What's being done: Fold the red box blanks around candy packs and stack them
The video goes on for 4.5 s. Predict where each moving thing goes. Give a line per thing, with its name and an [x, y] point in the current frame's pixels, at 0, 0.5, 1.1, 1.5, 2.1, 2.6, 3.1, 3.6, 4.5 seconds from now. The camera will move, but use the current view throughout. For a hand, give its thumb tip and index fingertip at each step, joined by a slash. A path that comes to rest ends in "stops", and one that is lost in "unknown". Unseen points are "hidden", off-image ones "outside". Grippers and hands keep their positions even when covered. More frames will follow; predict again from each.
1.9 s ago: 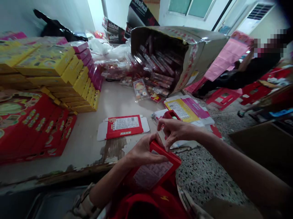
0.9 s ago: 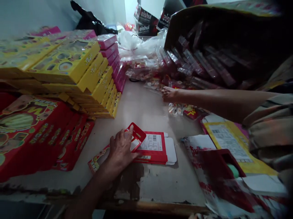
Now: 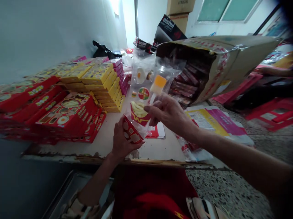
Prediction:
red printed candy box: [131, 132] [133, 125] [131, 123] [131, 135] [138, 133] [139, 133] [140, 135] [140, 135] [163, 173]
clear plastic candy pack: [147, 94] [147, 97] [134, 111] [126, 118] [134, 122] hidden hidden hidden hidden
left hand: [143, 142]/[124, 117] [143, 133]/[122, 112] [144, 133]/[125, 112] [128, 129]/[127, 124] [133, 133]/[132, 128] [135, 133]/[133, 130] [137, 127]/[135, 126] [137, 141]/[135, 133] [162, 148]/[161, 150]
right hand: [142, 108]/[151, 109] [141, 117]/[150, 123] [131, 129]/[126, 114] [140, 124]/[146, 109] [152, 129]/[149, 127] [151, 131]/[144, 125] [147, 128]/[145, 124] [150, 135]/[143, 130] [202, 138]/[203, 141]

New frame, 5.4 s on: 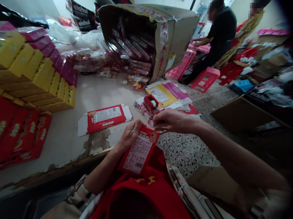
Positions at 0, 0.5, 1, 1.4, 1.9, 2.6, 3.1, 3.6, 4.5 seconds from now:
red printed candy box: [140, 150] [133, 156] outside outside outside outside stops
red printed candy box: [106, 118] [106, 118] [106, 118] [106, 118] [106, 118] [106, 117] [106, 120] [125, 133] [108, 130]
left hand: [143, 120]/[145, 129] [149, 139]/[143, 134] outside outside outside [109, 122]/[106, 110] [111, 120]/[113, 118] unknown
right hand: [157, 130]/[159, 134] [148, 133]/[150, 133] [135, 128]/[138, 131] [118, 141]/[123, 144] [118, 143]/[123, 146] [120, 117]/[123, 116] [121, 119]/[127, 113] [122, 141]/[119, 137] [112, 127]/[110, 129]

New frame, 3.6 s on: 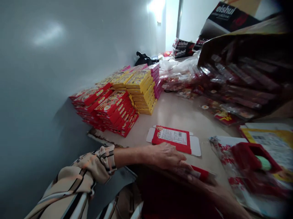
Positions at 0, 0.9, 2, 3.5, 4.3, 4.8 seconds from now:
red printed candy box: [195, 172] [177, 155] [180, 176] [186, 181] [193, 178] [201, 193]
right hand: [188, 179]/[182, 167] [185, 157]/[179, 154] [195, 153]/[190, 147] [197, 161]/[196, 154] [279, 177]/[280, 183] outside

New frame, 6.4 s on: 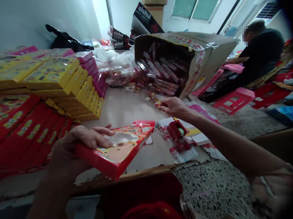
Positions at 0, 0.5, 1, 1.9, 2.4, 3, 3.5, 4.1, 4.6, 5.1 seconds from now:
red printed candy box: [119, 146] [120, 131] [106, 127] [119, 145] [121, 143] [112, 156] [119, 156] [118, 169] [119, 173] [118, 164]
clear plastic candy pack: [156, 102] [153, 101] [148, 107] [137, 111] [129, 117] [110, 145] [117, 147] hidden hidden hidden
left hand: [104, 156]/[91, 148] [117, 140]/[114, 130] [115, 138]/[106, 113] [131, 151]/[103, 130] [136, 147]/[105, 125] [115, 154]/[111, 142] [106, 156]/[107, 149] [113, 169]/[107, 166] [112, 164]/[110, 160] [113, 150]/[104, 151]
right hand: [158, 110]/[160, 111] [153, 111]/[157, 100] [147, 110]/[155, 107] [128, 135]/[142, 130] [139, 123]/[137, 112] [122, 147]/[127, 123] [132, 145]/[129, 145] [131, 163]/[121, 158] [129, 161]/[123, 154] [147, 160]/[148, 130]

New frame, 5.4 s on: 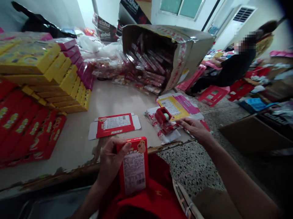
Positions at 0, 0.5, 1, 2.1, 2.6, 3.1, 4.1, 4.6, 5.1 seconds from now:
red printed candy box: [6, 90] [6, 90] [6, 90] [6, 90] hidden hidden hidden [44, 145] [69, 131]
red printed candy box: [134, 167] [150, 165] [151, 164] [152, 171] outside outside outside [24, 124] [36, 94]
left hand: [126, 142]/[122, 144] [151, 141]/[146, 145] [155, 138]/[153, 141] [161, 162]/[152, 148] outside [22, 142]/[20, 116] [57, 98]/[70, 93] [41, 145]/[39, 148] [59, 148]/[59, 147]
right hand: [178, 120]/[177, 121] [176, 122]/[178, 124] [177, 129]/[179, 133] [157, 155]/[158, 145] unknown

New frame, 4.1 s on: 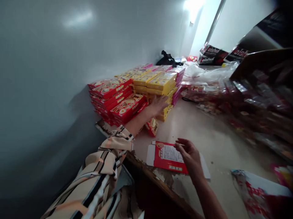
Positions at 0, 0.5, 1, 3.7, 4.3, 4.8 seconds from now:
red printed candy box: hidden [139, 130] [154, 132] [129, 99] stops
red printed candy box: [152, 127] [148, 119] [179, 116] [127, 92] stops
red printed candy box: [171, 158] [171, 158] [171, 158] [171, 158] [177, 161] [198, 156]
left hand: [160, 107]/[168, 107] [140, 131]/[138, 132] [147, 141]/[145, 138] [132, 93]/[125, 76] [183, 158]/[178, 147] [203, 153]/[196, 151]
right hand: [173, 141]/[175, 138] [148, 130]/[156, 113] [165, 131]/[177, 118] [165, 78]/[167, 75] [190, 159]/[196, 154] [205, 164]/[231, 160]

